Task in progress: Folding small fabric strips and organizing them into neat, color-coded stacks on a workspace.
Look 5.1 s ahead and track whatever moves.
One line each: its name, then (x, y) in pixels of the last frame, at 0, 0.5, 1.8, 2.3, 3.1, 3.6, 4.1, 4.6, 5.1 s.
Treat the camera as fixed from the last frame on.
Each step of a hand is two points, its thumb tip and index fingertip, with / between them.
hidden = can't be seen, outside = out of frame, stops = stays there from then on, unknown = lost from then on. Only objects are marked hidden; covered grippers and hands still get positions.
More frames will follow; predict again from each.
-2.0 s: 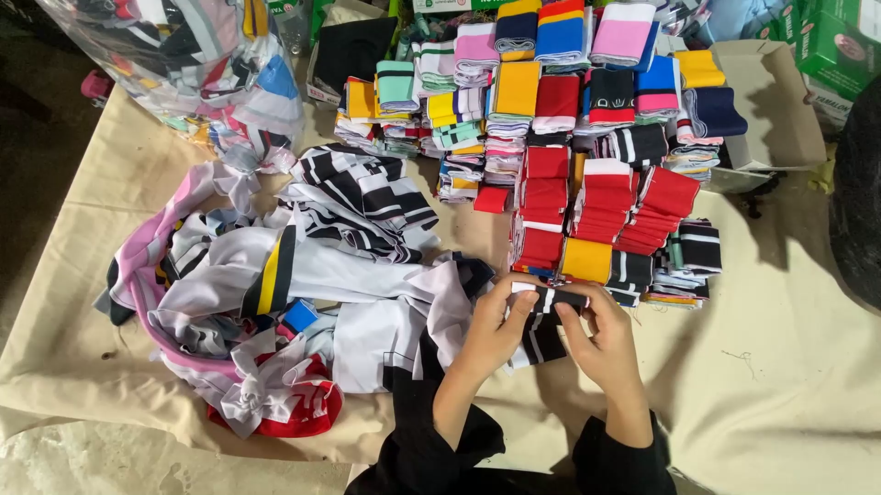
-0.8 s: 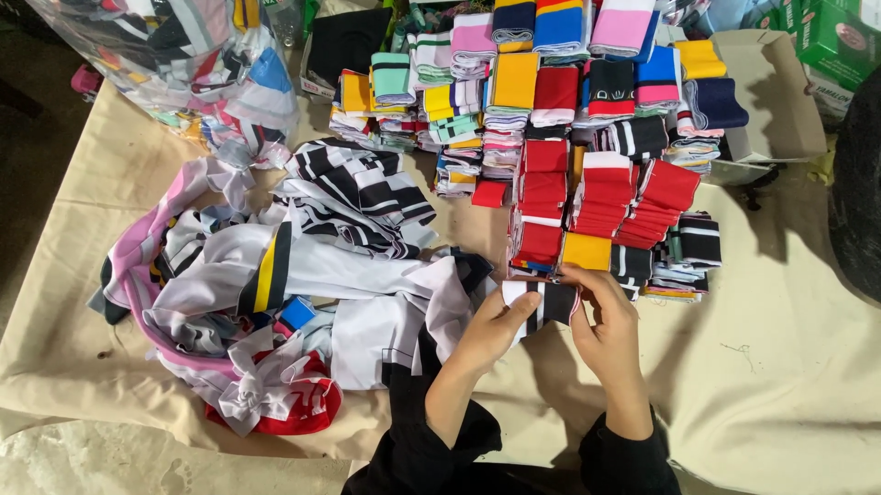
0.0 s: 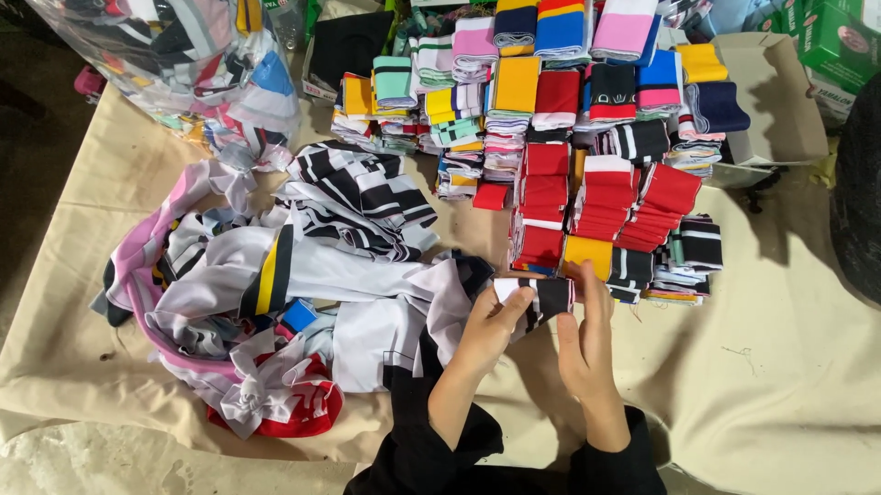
left hand: (538, 287)/(538, 306) (550, 313)/(548, 275) (543, 297)/(542, 285) (530, 289)/(539, 273) (537, 298)/(530, 278) (506, 278)/(529, 269) (531, 297)/(520, 259) (535, 299)/(521, 261) (529, 292)/(519, 260)
right hand: (570, 312)/(590, 261) (567, 306)/(567, 290) (566, 295)/(551, 300) (556, 305)/(549, 284) (563, 305)/(560, 289) (565, 306)/(553, 296) (572, 318)/(556, 281) (554, 314)/(559, 288) (556, 311)/(556, 298)

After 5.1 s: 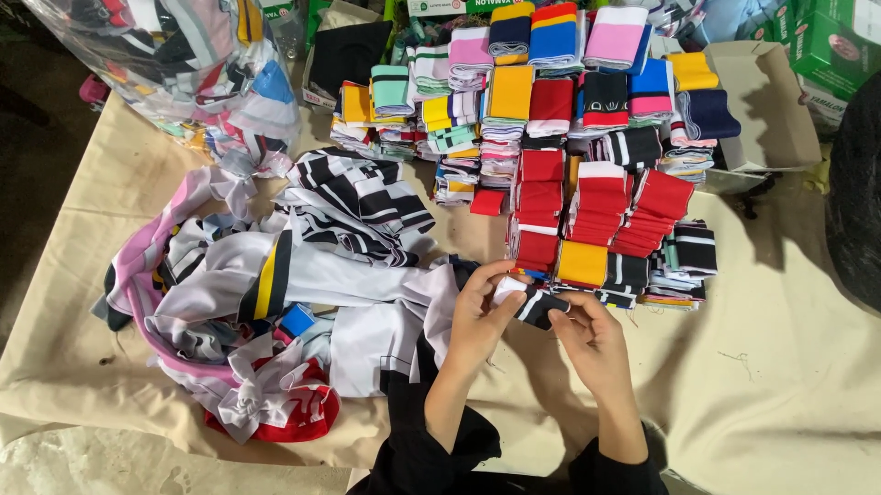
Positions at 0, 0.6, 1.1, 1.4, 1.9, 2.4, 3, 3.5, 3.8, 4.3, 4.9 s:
black and white striped fabric strip: (531, 302) (530, 305) (528, 306) (530, 305) (530, 314) (537, 312) (540, 306) (537, 304) (540, 306) (539, 305) (627, 326)
bunch of folded black, white and mint strips: (690, 247) (690, 247) (690, 247) (690, 247) (690, 247) (690, 247) (690, 247) (684, 249) (677, 251) (691, 248) (786, 261)
left hand: (526, 296)/(516, 264) (531, 299)/(531, 288) (525, 292)/(520, 284) (525, 294)/(524, 283) (535, 302)/(533, 290) (541, 308)/(539, 288) (547, 313)/(539, 292) (540, 311)/(539, 287) (543, 313)/(542, 291) (543, 313)/(542, 291) (633, 336)/(627, 314)
right hand: (553, 315)/(553, 301) (550, 322)/(551, 317) (547, 324)/(548, 309) (547, 321)/(551, 319) (548, 321)/(550, 311) (557, 318)/(558, 310) (621, 306)/(609, 291) (693, 258)/(709, 261) (680, 258)/(710, 262) (698, 254)/(695, 259) (786, 275)/(787, 264)

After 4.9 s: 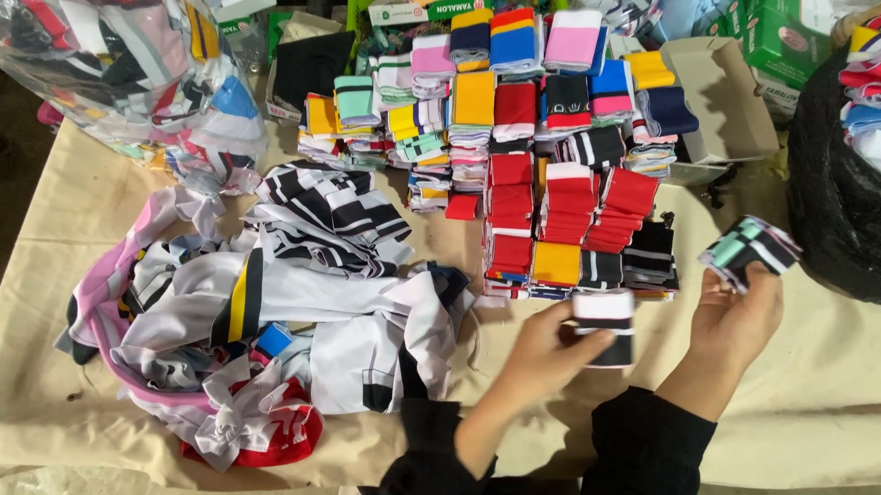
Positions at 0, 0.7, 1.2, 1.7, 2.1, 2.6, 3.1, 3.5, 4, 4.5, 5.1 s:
black and white striped fabric strip: (603, 327) (659, 245) (647, 245) (644, 249) hidden hidden hidden hidden hidden hidden hidden
bunch of folded black, white and mint strips: (750, 253) (769, 272) (708, 257) (709, 254) (684, 244) (651, 246) (648, 250) (651, 247) (657, 245) (653, 245) (646, 252)
left hand: (609, 338)/(603, 314) (659, 275)/(660, 270) (657, 275)/(643, 237) (661, 272)/(658, 267) (640, 315)/(639, 288) (646, 316)/(620, 274) (643, 314)/(620, 272) (646, 315)/(627, 273) (647, 316)/(619, 268) (569, 306)/(566, 270) (360, 276)/(356, 258)
right hand: (751, 267)/(752, 255) (766, 284)/(770, 287) (721, 271)/(712, 270) (718, 269)/(713, 276) (694, 252)/(693, 246) (661, 251)/(667, 240) (651, 255)/(665, 252) (653, 251)/(665, 251) (667, 250)/(685, 242) (672, 251)/(677, 240) (511, 314)/(499, 310)

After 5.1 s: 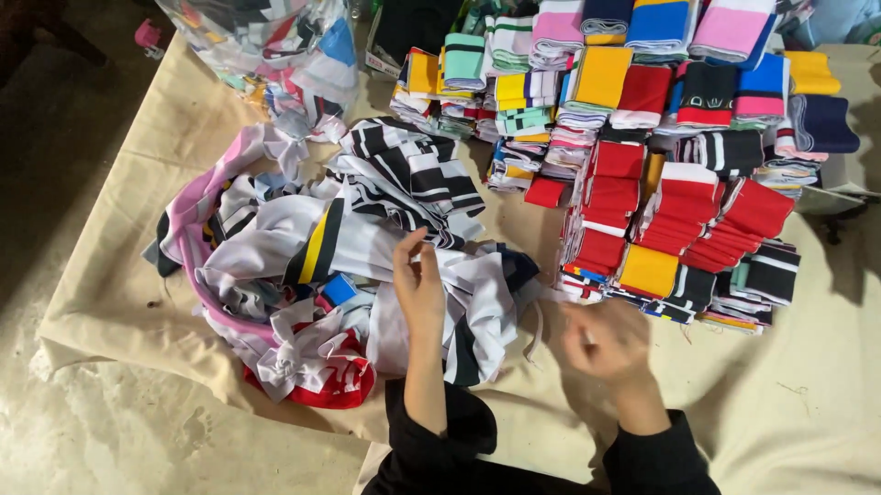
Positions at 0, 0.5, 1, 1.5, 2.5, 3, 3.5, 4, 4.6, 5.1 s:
white fabric strip with wide black stripes: hidden hidden (419, 191) (428, 201) (541, 315) (587, 338) (574, 332) (579, 349) (567, 345) (575, 351)
left hand: (426, 249)/(426, 230) (452, 271)/(455, 248) (434, 236)/(419, 209) (461, 227)/(445, 211) (536, 290)/(540, 266) (539, 292)/(542, 276) (541, 334)/(571, 306) (538, 308)/(567, 305) (540, 327)/(556, 322) (533, 284)/(577, 321)
right hand: (576, 316)/(564, 308) (508, 317)/(505, 314) (516, 318)/(512, 313) (522, 318)/(516, 313) (567, 320)/(574, 297) (621, 307)/(624, 297) (607, 331)/(605, 315) (601, 342)/(600, 320) (601, 359)/(605, 304) (605, 336)/(597, 330)

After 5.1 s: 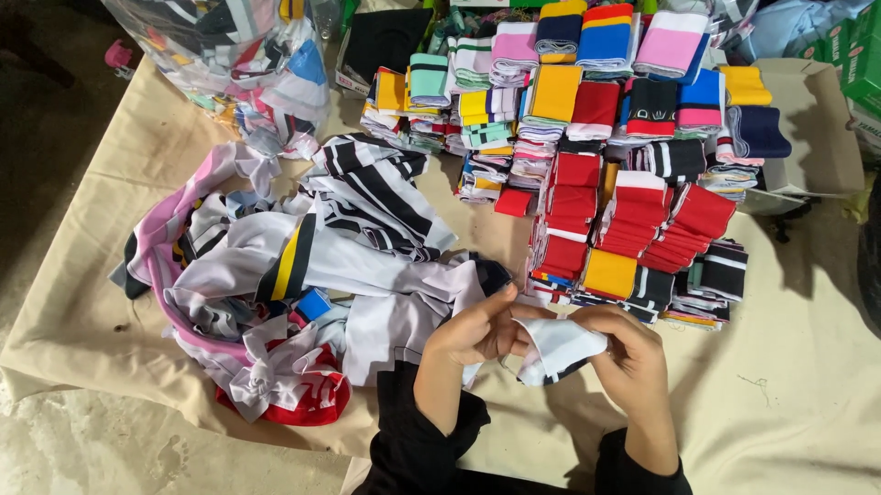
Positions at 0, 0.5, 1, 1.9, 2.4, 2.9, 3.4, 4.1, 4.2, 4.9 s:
left hand: (514, 285)/(558, 320) (540, 325)/(544, 285) (528, 306)/(522, 273) (549, 321)/(558, 292) (556, 284)/(555, 288) (562, 297)/(559, 286) (559, 299)/(558, 299) (559, 304)/(556, 289) (556, 300)/(554, 289) (540, 287)/(541, 275)
right hand: (583, 333)/(576, 328) (606, 356)/(601, 349) (620, 356)/(607, 341) (591, 302)/(589, 303) (580, 296)/(583, 289) (592, 302)/(601, 289) (592, 299)/(602, 291) (587, 301)/(588, 288) (589, 301)/(588, 289) (571, 326)/(564, 322)

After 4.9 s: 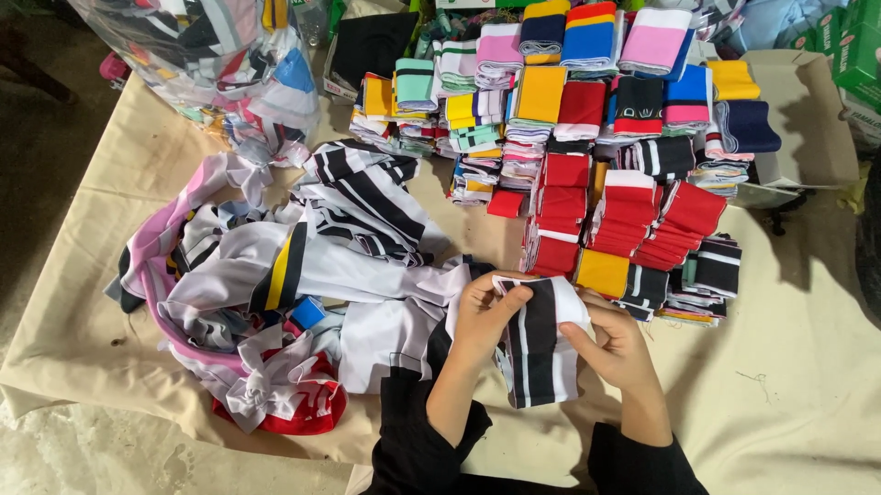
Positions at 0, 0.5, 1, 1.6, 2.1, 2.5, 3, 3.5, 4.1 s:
white fabric strip with wide black stripes: (541, 338) (550, 338) (549, 336) (551, 334) (555, 338) (560, 332) (550, 331) (545, 313) (552, 313)
left hand: (532, 290)/(532, 278) (537, 308)/(532, 253) (532, 290)/(551, 292) (550, 312)/(544, 298) (549, 320)/(546, 292) (543, 310)/(549, 289) (545, 315)/(554, 291) (535, 300)/(540, 278) (541, 308)/(547, 285)
right hand: (566, 327)/(558, 323) (599, 335)/(578, 322) (589, 314)/(567, 316) (599, 333)/(588, 277) (578, 317)/(567, 309) (597, 320)/(575, 332) (596, 318)/(565, 331) (579, 322)/(587, 291) (570, 319)/(568, 310)

